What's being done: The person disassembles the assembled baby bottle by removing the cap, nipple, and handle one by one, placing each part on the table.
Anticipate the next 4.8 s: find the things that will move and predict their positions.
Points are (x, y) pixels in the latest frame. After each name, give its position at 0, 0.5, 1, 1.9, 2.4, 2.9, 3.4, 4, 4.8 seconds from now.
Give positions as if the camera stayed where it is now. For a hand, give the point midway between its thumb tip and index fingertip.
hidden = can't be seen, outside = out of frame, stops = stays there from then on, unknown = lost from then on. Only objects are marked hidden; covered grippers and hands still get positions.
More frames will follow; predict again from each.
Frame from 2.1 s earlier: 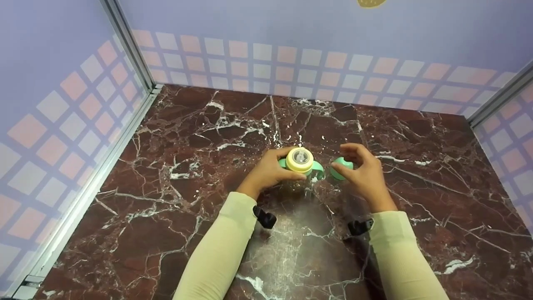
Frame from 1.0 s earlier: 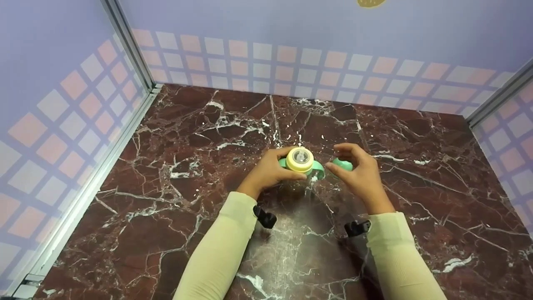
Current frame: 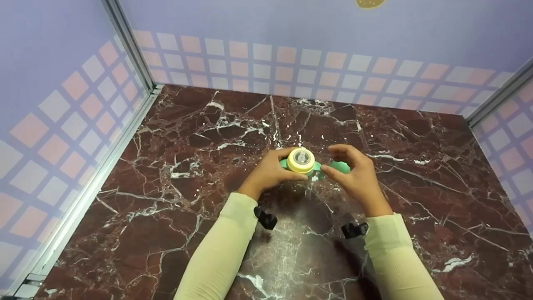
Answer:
right hand: (321, 155) (318, 157) (315, 160) (310, 161) (308, 161) (304, 161) stops

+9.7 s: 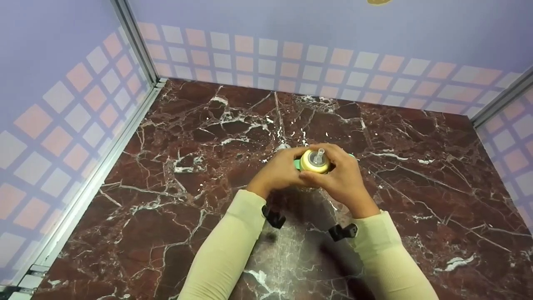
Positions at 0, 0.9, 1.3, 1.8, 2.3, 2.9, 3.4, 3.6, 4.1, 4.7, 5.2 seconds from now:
left hand: (318, 164) (313, 174) (313, 176) (315, 171) (317, 162) (318, 163) (318, 164) (319, 165) (316, 168) (313, 176) (312, 173)
right hand: (302, 158) (301, 167) (306, 171) (305, 162) (307, 153) (307, 152) (304, 154) (304, 156) (302, 162) (305, 169) (305, 167)

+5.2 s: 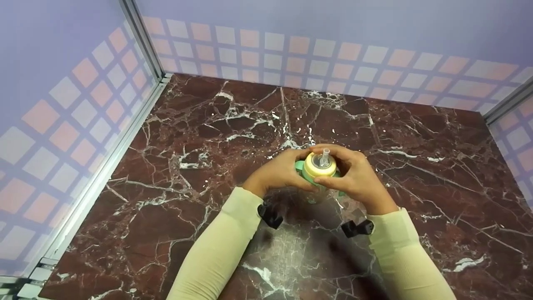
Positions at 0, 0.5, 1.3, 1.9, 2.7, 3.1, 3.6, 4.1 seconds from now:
clear baby bottle with green handles: (316, 179) (316, 168) (315, 169) (313, 171) (313, 177) (314, 179) (315, 173) (315, 174)
left hand: (318, 171) (319, 158) (320, 161) (320, 164) (317, 171) (318, 171) (320, 164) (320, 166)
right hand: (311, 164) (313, 153) (310, 151) (306, 156) (307, 164) (309, 164) (314, 158) (312, 159)

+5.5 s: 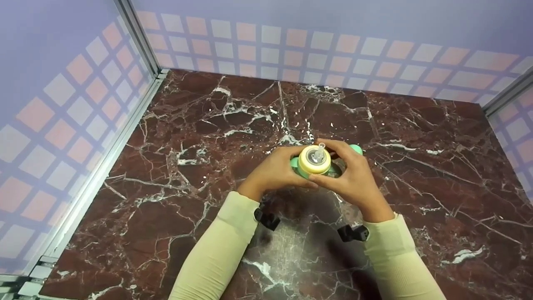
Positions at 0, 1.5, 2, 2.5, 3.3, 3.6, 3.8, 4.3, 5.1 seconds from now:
clear baby bottle with green handles: (311, 172) (313, 164) (312, 163) (313, 162) (312, 158) stops
clear nipple with yellow screw ring: (315, 159) (316, 151) (316, 150) (317, 150) (318, 142) stops
left hand: (318, 166) (318, 159) (317, 157) (318, 157) (320, 150) stops
right hand: (310, 157) (313, 150) (312, 150) (313, 148) (315, 142) stops

